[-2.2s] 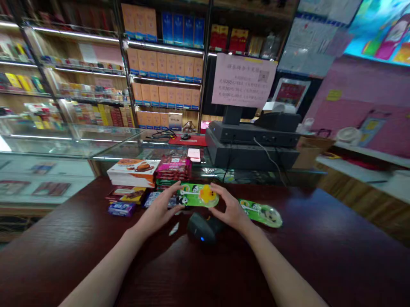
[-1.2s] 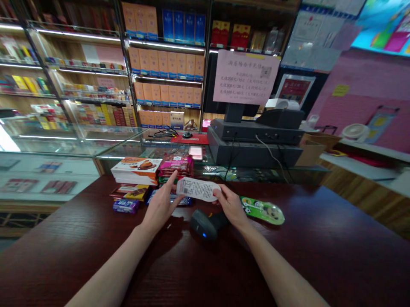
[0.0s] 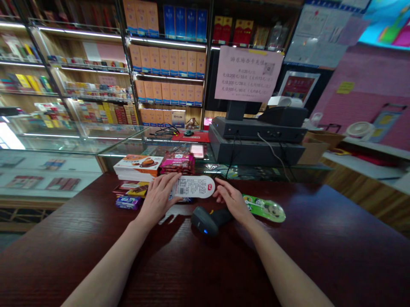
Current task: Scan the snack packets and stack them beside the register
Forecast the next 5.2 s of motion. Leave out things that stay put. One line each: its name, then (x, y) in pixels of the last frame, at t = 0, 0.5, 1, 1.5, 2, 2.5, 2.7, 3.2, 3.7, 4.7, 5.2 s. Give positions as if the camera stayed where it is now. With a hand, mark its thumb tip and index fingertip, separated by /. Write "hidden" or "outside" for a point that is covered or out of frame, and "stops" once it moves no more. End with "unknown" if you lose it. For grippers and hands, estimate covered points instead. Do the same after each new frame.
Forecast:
green lollipop packet with yellow candy: (193, 187) (184, 181) (182, 181) (181, 181) (184, 182) (184, 182) (184, 182) (184, 181) (185, 182) (199, 189) (201, 187)
black handheld barcode scanner: (209, 221) (209, 221) (209, 221) (205, 215) (198, 211) (198, 211) (200, 218) (217, 225) (220, 226) (223, 232) (223, 232)
left hand: (179, 195)/(181, 174) (172, 191)/(172, 170) (171, 190)/(170, 170) (170, 190)/(170, 170) (173, 191)/(172, 172) (173, 191)/(172, 172) (172, 191)/(172, 171) (172, 191)/(171, 171) (174, 191)/(172, 172) (184, 196)/(184, 177) (182, 193)/(184, 176)
right hand: (219, 186)/(215, 179) (224, 217)/(216, 197) (223, 228)/(210, 206) (216, 223)/(206, 206) (207, 221)/(201, 205) (208, 221)/(202, 204) (212, 226)/(202, 209) (232, 229)/(217, 216) (235, 228)/(218, 211) (216, 190)/(212, 188) (218, 188)/(215, 184)

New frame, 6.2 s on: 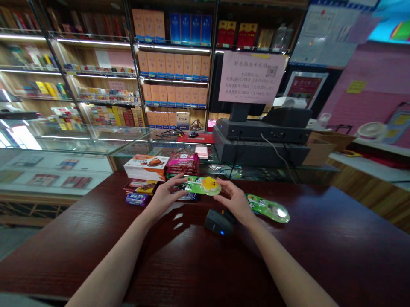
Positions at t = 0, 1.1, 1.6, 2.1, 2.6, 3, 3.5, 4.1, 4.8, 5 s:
green lollipop packet with yellow candy: (201, 186) (167, 209) stops
left hand: (187, 192)/(188, 182) (150, 218)/(156, 196) (147, 219)/(158, 200) (149, 218)/(160, 200) (135, 211)/(143, 194) (135, 210)/(138, 197) (142, 202)/(142, 199) (147, 199)/(147, 198) (193, 191)/(194, 186) (205, 191)/(205, 185)
right hand: (214, 197)/(215, 184) (181, 224)/(178, 197) (182, 216)/(179, 208) (183, 209)/(178, 207) (183, 210)/(178, 207) (183, 211)/(179, 209) (182, 211)/(179, 209) (189, 207)/(186, 202) (218, 199)/(214, 195) (227, 199)/(224, 194)

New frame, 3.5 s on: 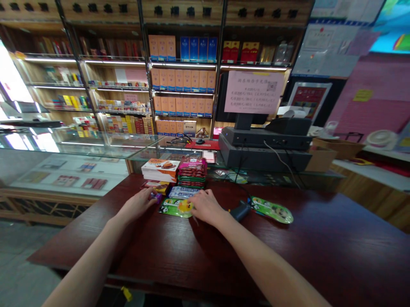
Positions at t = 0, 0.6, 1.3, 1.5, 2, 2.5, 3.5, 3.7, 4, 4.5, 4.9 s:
green lollipop packet with panda candy: (271, 211) (271, 211) (271, 211) (271, 211) (271, 211) (270, 206) (275, 206) (279, 202) (274, 198) (249, 189) (232, 185)
left hand: (157, 199)/(157, 197) (162, 196)/(161, 196) (203, 190)/(203, 186) (213, 191)/(213, 186) (231, 196)/(233, 188) (248, 201)/(251, 192) (262, 215)/(263, 194) (266, 212)/(265, 191) (262, 209)/(259, 187) (236, 199)/(236, 179) (220, 196)/(220, 176)
right hand: (193, 208)/(190, 206) (199, 204)/(196, 201) (225, 198)/(222, 195) (233, 199)/(230, 195) (255, 202)/(251, 197) (265, 206)/(261, 199) (278, 222)/(270, 196) (283, 218)/(275, 193) (280, 214)/(271, 188) (252, 203)/(248, 179) (235, 199)/(233, 175)

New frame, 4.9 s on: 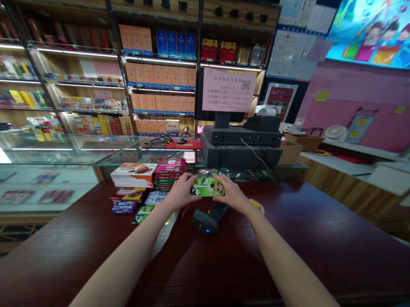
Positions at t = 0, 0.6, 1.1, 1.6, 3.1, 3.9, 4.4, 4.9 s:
green lollipop packet with panda candy: (208, 187) (172, 184) (165, 176) (165, 179) (162, 179) (170, 183) stops
left hand: (199, 198)/(199, 177) (177, 199)/(177, 178) (176, 200)/(174, 182) (172, 195)/(173, 188) (175, 203)/(174, 180) (169, 198)/(166, 179) stops
right hand: (215, 199)/(212, 175) (200, 200)/(195, 176) (201, 200)/(196, 178) (199, 193)/(195, 182) (200, 187)/(197, 188) (208, 192)/(203, 185) (226, 219)/(209, 203) (219, 223)/(205, 207)

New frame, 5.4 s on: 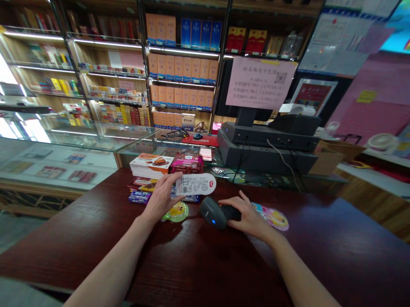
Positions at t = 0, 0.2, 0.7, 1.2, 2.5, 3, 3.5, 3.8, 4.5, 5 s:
green lollipop packet with panda candy: (195, 184) (195, 185) (195, 184) (194, 184) (202, 190) (208, 193) (206, 189) (202, 189) (193, 184) (186, 185)
black handheld barcode scanner: (217, 213) (215, 214) (209, 214) (213, 214) (230, 223) stops
left hand: (183, 194)/(182, 174) (183, 194)/(182, 173) (183, 194)/(182, 175) (183, 193)/(182, 174) (189, 199)/(189, 180) (194, 201)/(195, 181) (190, 195)/(188, 175) (181, 187)/(181, 178) (172, 183)/(175, 183) (164, 186)/(169, 181)
right hand: (226, 221)/(219, 205) (224, 222)/(216, 205) (218, 223)/(212, 207) (222, 224)/(216, 208) (235, 198)/(230, 189) (227, 195)/(223, 190) (225, 191)/(223, 189) (220, 192)/(218, 188) (212, 192)/(210, 183) (205, 192)/(201, 186)

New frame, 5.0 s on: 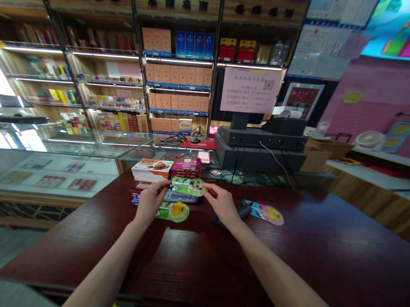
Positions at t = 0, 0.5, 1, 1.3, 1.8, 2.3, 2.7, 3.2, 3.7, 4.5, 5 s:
green lollipop packet with panda candy: (186, 187) (174, 195) (170, 206) (170, 208) stops
left hand: (165, 189)/(170, 183) (156, 202)/(158, 192) (150, 211)/(154, 203) (149, 214)/(154, 205) (150, 216)/(153, 207) (150, 217)/(153, 205) (157, 215)/(158, 198) (157, 210)/(161, 194) (174, 197)/(176, 186) (221, 191)/(223, 183) (240, 197)/(241, 191)
right hand: (204, 192)/(201, 187) (189, 206)/(185, 192) (184, 221)/(183, 203) (184, 223)/(183, 206) (185, 225)/(183, 207) (186, 225)/(183, 206) (187, 223)/(184, 205) (187, 221)/(184, 202) (207, 202)/(204, 186) (249, 200)/(246, 189) (263, 210)/(260, 198)

